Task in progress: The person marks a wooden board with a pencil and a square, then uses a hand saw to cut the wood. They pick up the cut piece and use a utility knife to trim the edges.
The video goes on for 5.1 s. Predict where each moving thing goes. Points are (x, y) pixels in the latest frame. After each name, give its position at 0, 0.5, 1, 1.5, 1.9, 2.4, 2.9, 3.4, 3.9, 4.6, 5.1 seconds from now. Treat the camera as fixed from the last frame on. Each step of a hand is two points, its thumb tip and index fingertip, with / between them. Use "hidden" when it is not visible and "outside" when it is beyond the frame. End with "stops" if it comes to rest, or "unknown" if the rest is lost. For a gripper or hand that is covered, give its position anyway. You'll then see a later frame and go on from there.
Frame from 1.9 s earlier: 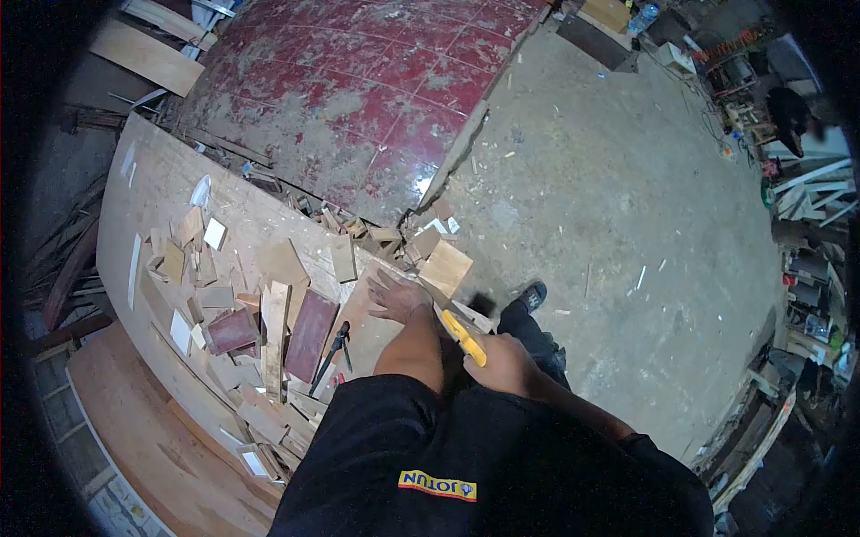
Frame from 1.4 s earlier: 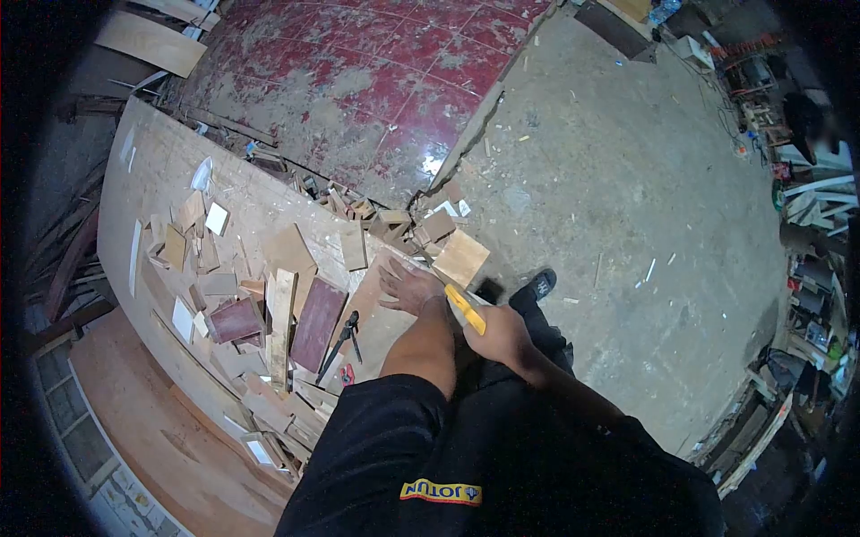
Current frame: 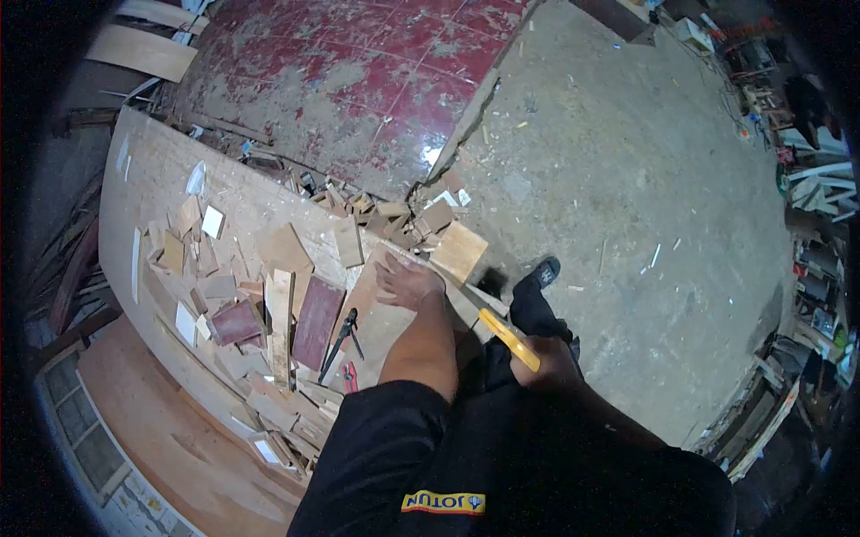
hand saw with yellow handle: (493, 326) (486, 326) (483, 318) (489, 323) (468, 306) (456, 290) (453, 299) (462, 303) (464, 304) (469, 321) (367, 222)
right hand: (507, 359)/(509, 347) (503, 361)/(508, 352) (498, 356)/(504, 341) (507, 362)/(513, 352) (481, 335)/(488, 327) (468, 314)/(475, 307) (459, 322)/(472, 315) (475, 330)/(485, 321) (475, 334)/(485, 327) (487, 359)/(499, 356) (349, 244)/(368, 254)

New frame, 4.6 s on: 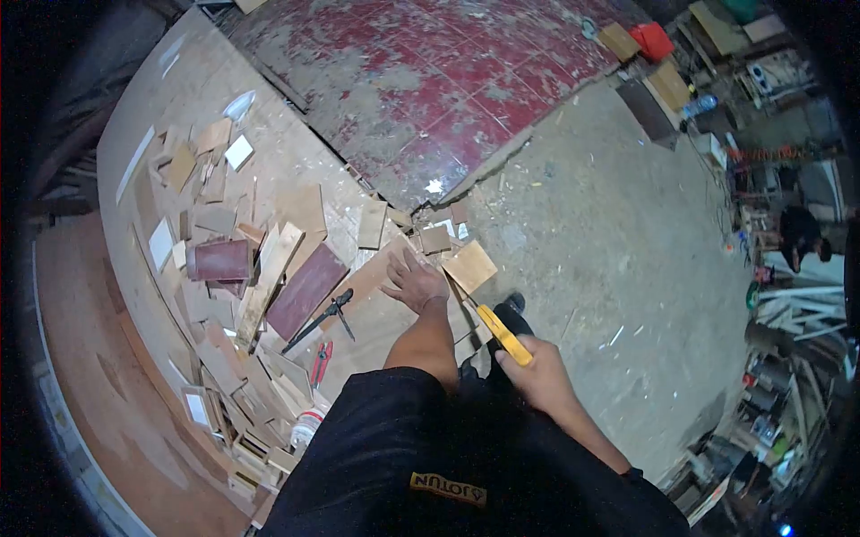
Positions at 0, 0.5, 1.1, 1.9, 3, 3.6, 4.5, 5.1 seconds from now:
hand saw with yellow handle: (490, 320) (410, 210) (402, 210) (401, 176) (307, 213) stops
narrow saw with black handle: (322, 317) (322, 317) (322, 317) (322, 317) (316, 324) (440, 204) (477, 310) (456, 310)
right hand: (501, 356)/(508, 358) (395, 219)/(407, 235) (375, 204)/(382, 214) (401, 230)/(410, 219) (341, 298)/(333, 293) (463, 246)/(459, 238) (487, 325)/(485, 305) (471, 349)/(473, 343)

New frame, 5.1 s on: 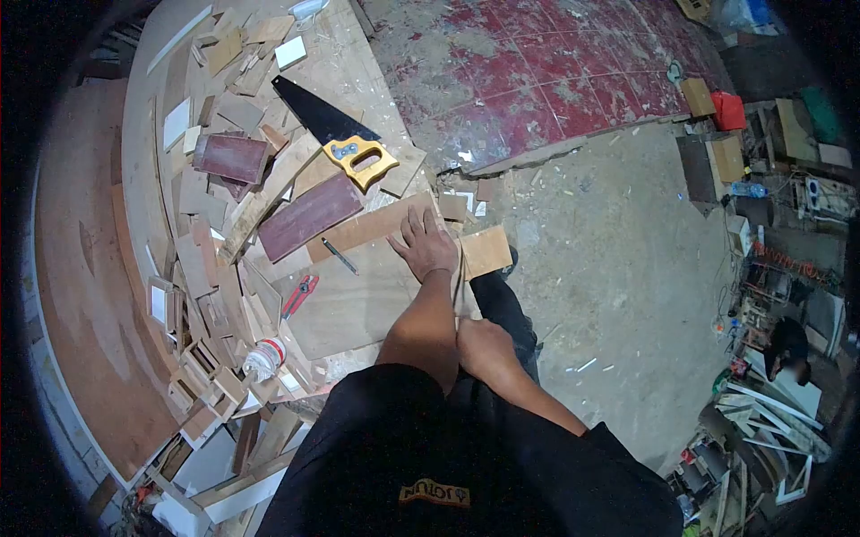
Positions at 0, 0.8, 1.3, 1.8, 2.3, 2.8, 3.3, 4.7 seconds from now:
hand saw with yellow handle: (340, 137) (340, 137) (340, 137) (340, 137) (340, 137) (340, 137) (340, 137) (479, 290)
narrow saw with black handle: (461, 289) (473, 286) (469, 282) (484, 306) (488, 312) (570, 238) (319, 243) (319, 243)
left hand: (441, 230)/(424, 209) (439, 231)/(425, 207) (469, 240)/(466, 222) (458, 233)/(454, 206) (458, 233)/(452, 205) (454, 232)/(435, 208) (442, 235)/(420, 213) (443, 235)/(426, 214)
right hand: (465, 335)/(467, 329) (485, 311)/(488, 313) (479, 312)/(480, 313) (506, 347)/(509, 346) (510, 356)/(515, 353) (573, 299)/(582, 292) (386, 207)/(376, 181) (479, 318)/(483, 317)

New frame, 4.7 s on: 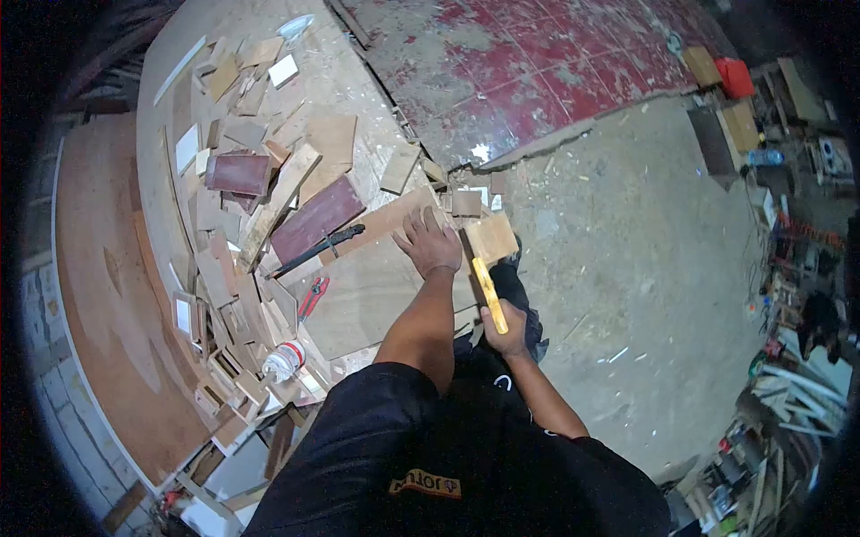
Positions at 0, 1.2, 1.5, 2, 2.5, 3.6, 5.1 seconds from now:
hand saw with yellow handle: (484, 279) (485, 301) (480, 274) (499, 320) (483, 289) (485, 298) (494, 316)
right hand: (484, 307)/(489, 306) (484, 340)/(491, 340) (479, 297)/(485, 304) (499, 361)/(503, 360) (478, 316)/(484, 318) (485, 334)/(490, 336) (493, 347)/(497, 349)

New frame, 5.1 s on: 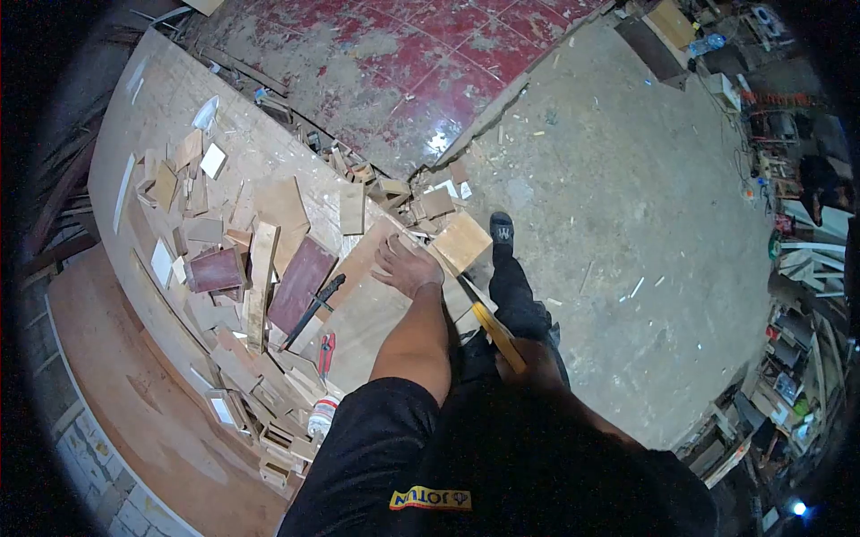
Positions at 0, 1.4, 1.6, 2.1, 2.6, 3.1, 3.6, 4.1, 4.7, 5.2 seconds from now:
hand saw with yellow handle: (486, 320) (460, 283) (462, 281) (460, 278) (463, 280) (478, 301) (470, 297) (474, 300) (468, 293) (471, 291)
left hand: (416, 246)/(393, 236) (431, 248)/(428, 227) (435, 251)/(428, 226) (445, 263)/(410, 230) (433, 257)/(409, 231) unknown
right hand: (494, 349)/(500, 348) (467, 307)/(477, 303) (469, 303)/(478, 300) (468, 300)/(480, 298) (473, 307)/(484, 305) (490, 331)/(500, 329) (480, 323)/(491, 326) (480, 327)/(490, 325) (480, 329)/(483, 320) (486, 322)/(493, 326)

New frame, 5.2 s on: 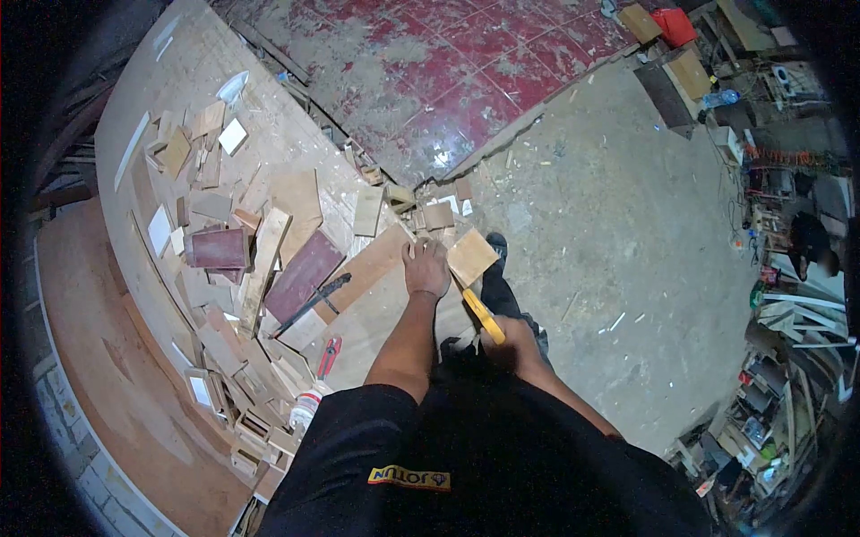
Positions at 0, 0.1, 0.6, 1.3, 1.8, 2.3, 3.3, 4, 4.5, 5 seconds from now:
hand saw with yellow handle: (477, 306) (484, 314) (496, 333) (491, 322) (510, 341) (511, 331) (376, 259) (343, 293) stops
small light wooden board: (470, 258) (469, 258) (469, 257) (471, 257) (470, 255) (464, 245) (391, 367) (343, 401) (311, 389) (306, 393)
left hand: (444, 261)/(440, 247) (444, 259)/(441, 246) (444, 259)/(440, 246) (445, 258)/(440, 246) (446, 258)/(440, 250) (441, 251)/(436, 244) (408, 377)/(405, 363) (356, 415)/(354, 397) (327, 405)/(329, 392) (325, 409)/(323, 397)
right hand: (488, 336)/(493, 341) (496, 346)/(501, 349) (504, 366)/(510, 362) (502, 357)/(510, 357) (522, 375)/(527, 374) (535, 369)/(540, 360) (432, 335)/(432, 311) unknown

